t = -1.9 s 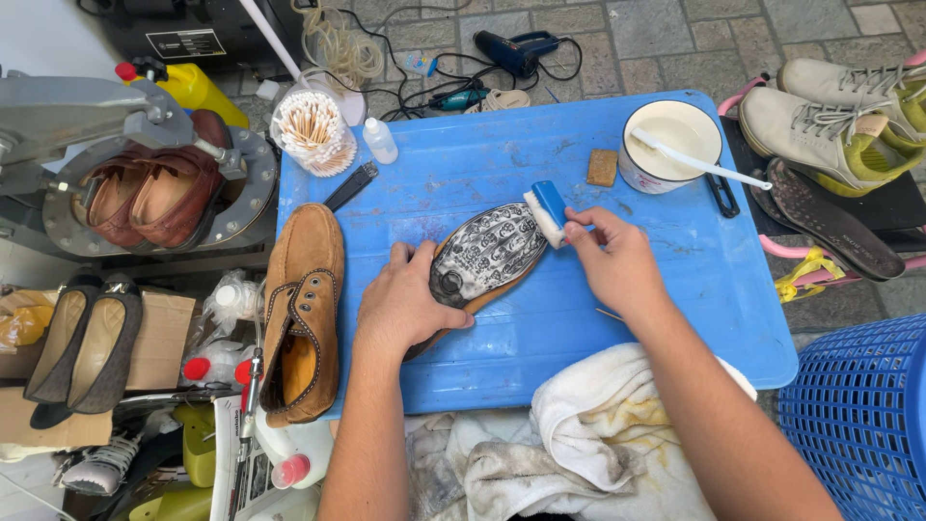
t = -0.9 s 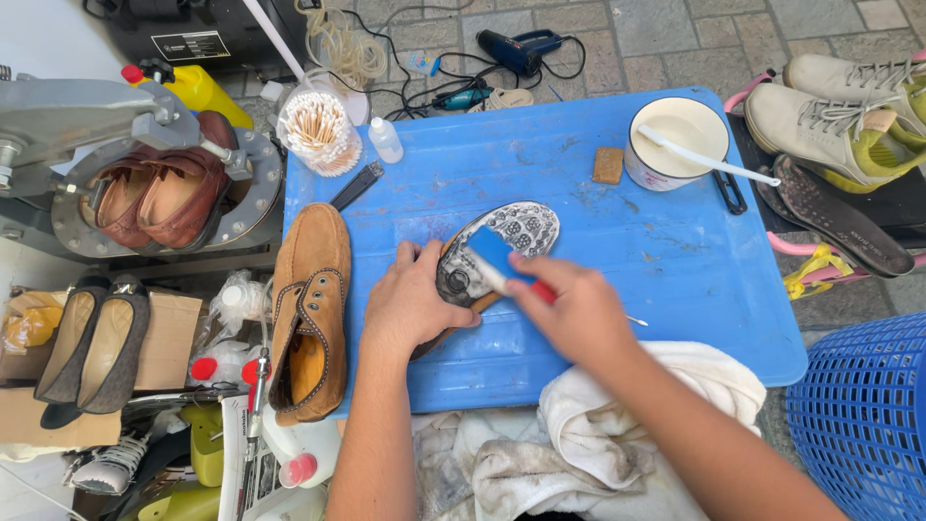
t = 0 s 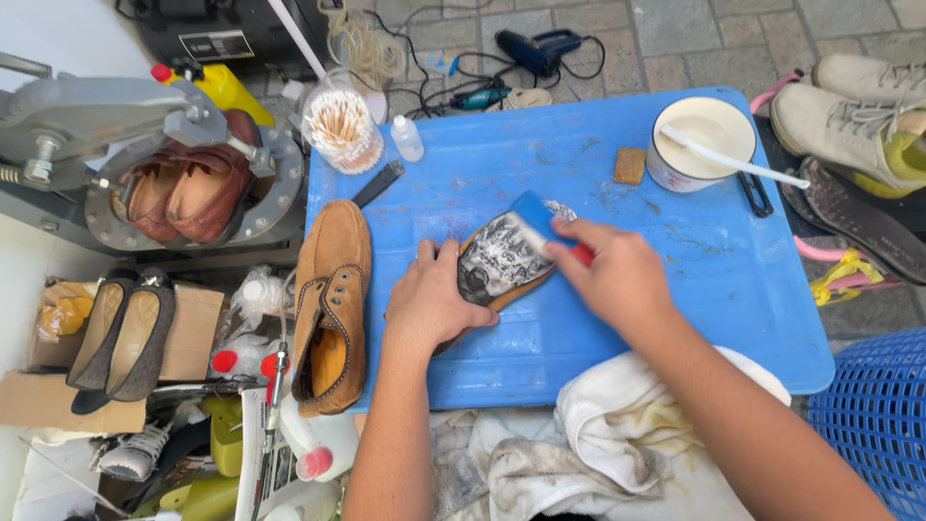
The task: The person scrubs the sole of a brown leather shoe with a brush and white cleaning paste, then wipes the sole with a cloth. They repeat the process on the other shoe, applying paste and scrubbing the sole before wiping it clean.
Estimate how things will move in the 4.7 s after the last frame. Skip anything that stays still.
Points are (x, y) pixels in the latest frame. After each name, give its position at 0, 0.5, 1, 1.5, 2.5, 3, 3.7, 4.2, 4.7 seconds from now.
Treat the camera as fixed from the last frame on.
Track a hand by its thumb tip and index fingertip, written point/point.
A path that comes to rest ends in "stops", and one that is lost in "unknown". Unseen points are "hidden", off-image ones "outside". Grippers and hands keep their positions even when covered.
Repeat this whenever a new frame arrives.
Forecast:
blue and red scrub brush: (558, 236) (570, 228) (535, 246) (551, 260) (597, 222) (574, 233) (544, 252) (580, 232) (525, 267)
right hand: (552, 251)/(558, 227) (561, 241)/(573, 219) (527, 261)/(534, 237) (541, 277)/(550, 249) (589, 231)/(598, 212) (563, 242)/(573, 218) (536, 264)/(540, 237) (573, 241)/(582, 219) (519, 281)/(523, 253)

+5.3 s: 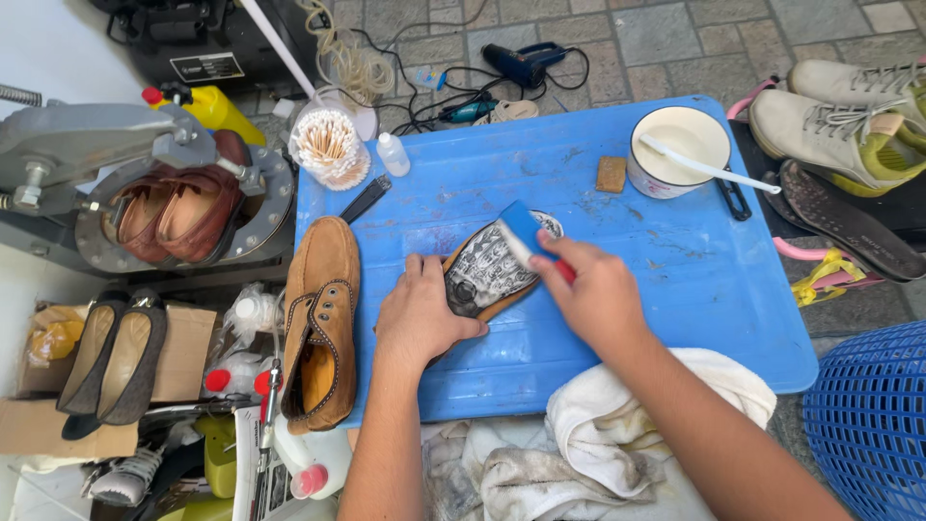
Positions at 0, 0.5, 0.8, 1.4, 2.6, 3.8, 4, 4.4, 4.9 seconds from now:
blue and red scrub brush: (544, 249) (532, 261) (554, 243) (516, 287) (546, 271) (540, 242) (493, 288) (536, 253) (549, 252)
right hand: (531, 261)/(541, 236) (522, 274)/(530, 246) (540, 261)/(547, 239) (509, 301)/(514, 274) (534, 284)/(544, 257) (532, 253)/(539, 229) (499, 295)/(501, 268) (527, 273)/(532, 250) (543, 275)/(548, 249)

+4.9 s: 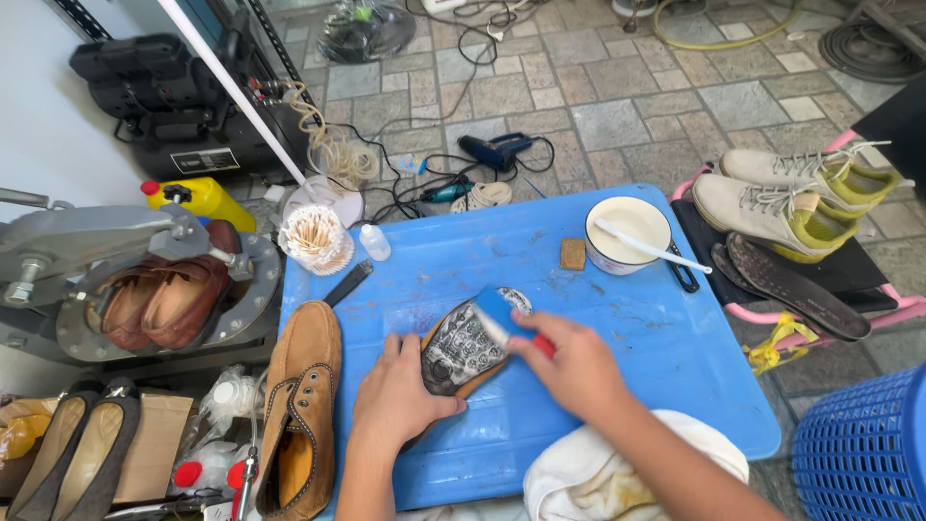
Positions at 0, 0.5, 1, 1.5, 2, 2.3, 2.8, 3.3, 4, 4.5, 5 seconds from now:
blue and red scrub brush: (519, 329) (562, 292) (565, 302) stops
white cloth with yellow stains: (622, 475) (622, 475) (609, 458) (557, 395) (515, 392) (533, 408) (543, 418) (569, 437) (574, 437) (569, 443) (570, 444)
left hand: (462, 412)/(417, 344) (462, 414)/(422, 346) (459, 406)/(416, 335) (455, 410)/(424, 330) (463, 404)/(433, 346) (452, 420)/(427, 328) (447, 408)/(430, 324) (460, 412)/(427, 326) (456, 414)/(428, 327) (458, 412)/(430, 322) (458, 413)/(434, 323)
right hand: (517, 348)/(521, 321) (562, 313)/(553, 275) (617, 406)/(597, 373) (544, 323)/(539, 266) (454, 372)/(427, 334) (487, 417)/(446, 379) (474, 359)/(470, 317) (494, 395)/(507, 345) (520, 374)/(528, 332) (508, 348)/(505, 313) (509, 348)/(506, 327)

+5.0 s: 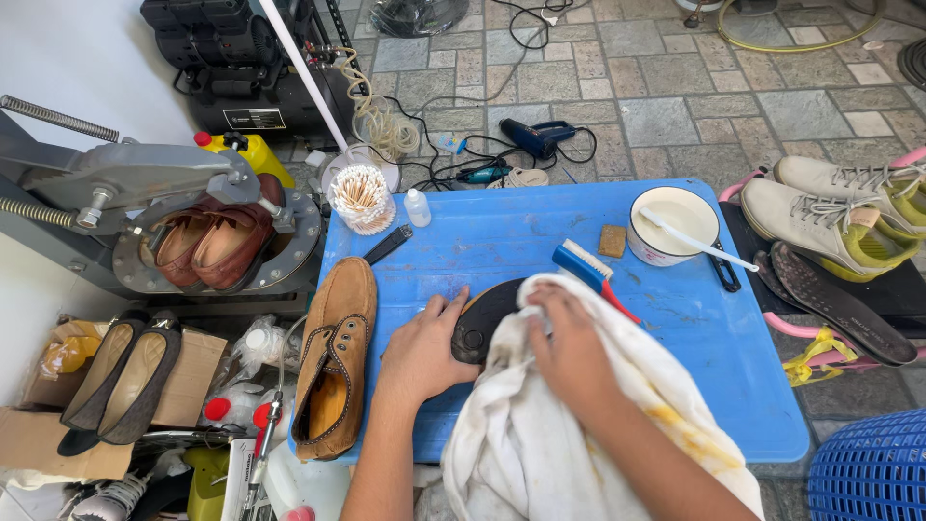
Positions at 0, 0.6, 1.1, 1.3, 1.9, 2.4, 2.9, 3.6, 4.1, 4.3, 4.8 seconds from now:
white cloth with yellow stains: (586, 412) (581, 412) (586, 425) (589, 433) (585, 442) (587, 443) (589, 434) (589, 432) (586, 434) (586, 445) (593, 459)
right hand: (533, 319)/(533, 300) (514, 322)/(504, 308) (540, 347)/(531, 326) (556, 358)/(560, 335) (506, 362)/(504, 343) (503, 352)/(505, 338) (545, 286)/(553, 278) (536, 286)/(538, 284) (516, 289)/(523, 278) (542, 312)/(547, 300) (557, 374)/(571, 288)

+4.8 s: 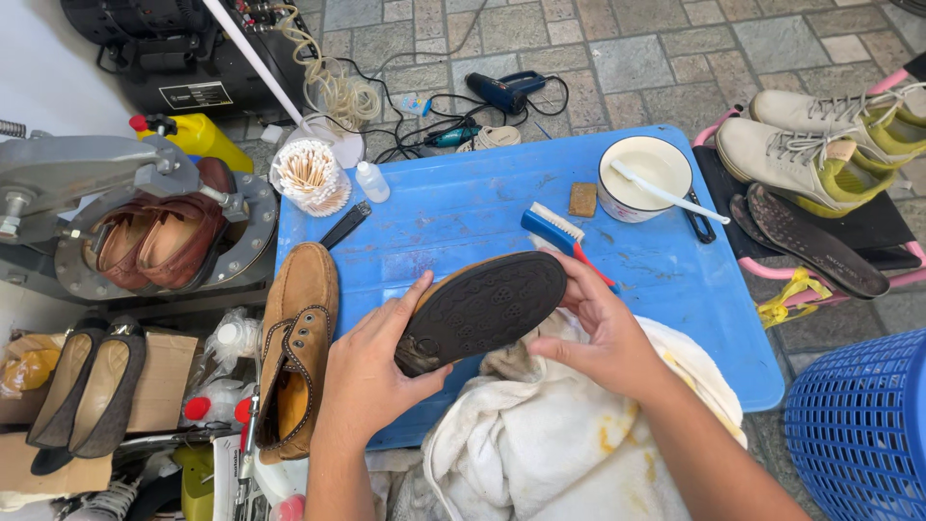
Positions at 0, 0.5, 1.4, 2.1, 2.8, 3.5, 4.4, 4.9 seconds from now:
brown leather shoe with black sole: (456, 323) (467, 323) (488, 324) (487, 324) (486, 325) (475, 320) (435, 267) (469, 227)
left hand: (447, 370)/(429, 269) (488, 371)/(459, 276) (517, 358)/(469, 274) (527, 352)/(476, 276) (527, 352)/(474, 276) (447, 382)/(410, 292) (428, 333)/(376, 285) (462, 306)/(406, 239)
right hand: (533, 350)/(543, 259) (563, 288)/(543, 282) (538, 308)/(545, 275) (575, 275)/(548, 272) (575, 276)/(548, 273) (539, 295)/(544, 258) (527, 323)/(590, 201) (498, 305)/(490, 250)

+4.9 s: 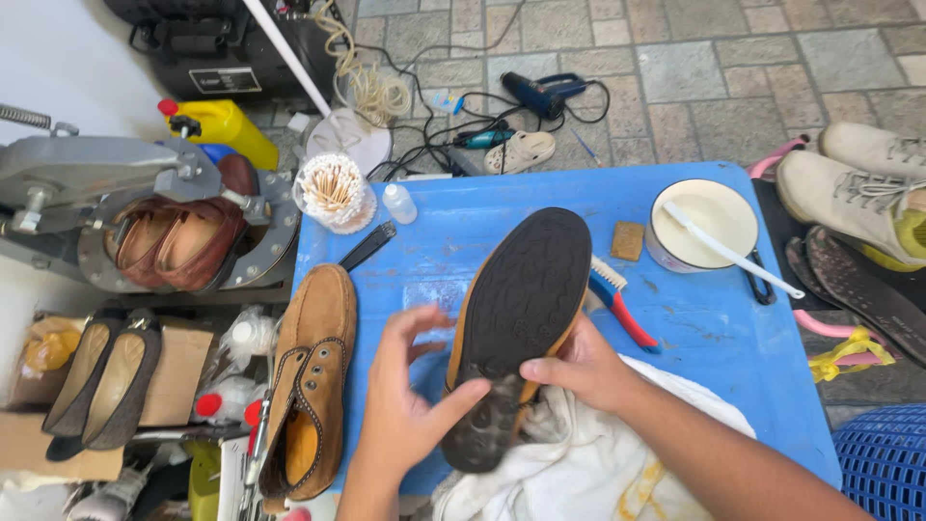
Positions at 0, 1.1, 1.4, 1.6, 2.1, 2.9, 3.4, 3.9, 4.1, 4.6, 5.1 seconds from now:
brown leather shoe with black sole: (515, 333) (524, 302) (520, 302) (515, 306) (463, 284) (490, 306) (546, 414) stops
blue and red scrub brush: (615, 300) (615, 300) (615, 300) (615, 300) (609, 296) (657, 324) (652, 373) (647, 396) (617, 403) (583, 367) (560, 379)
left hand: (491, 384)/(434, 300) (567, 202)/(537, 200) (491, 283)/(477, 242) (496, 402)/(438, 347) (445, 371)/(391, 296) (477, 366)/(470, 334) (581, 481)/(542, 449) (522, 390)/(532, 390) (529, 396)/(542, 370) (586, 422)/(562, 347) (552, 388)/(551, 373)
right hand: (527, 369)/(522, 301) (526, 346)/(553, 239) (528, 334)/(556, 241) (527, 327)/(554, 235) (610, 323)/(638, 300) (690, 324)/(676, 333) (690, 384)/(659, 396) (676, 422)/(649, 408) (638, 438)/(622, 413) (578, 462)/(577, 450) (569, 462)/(560, 457)

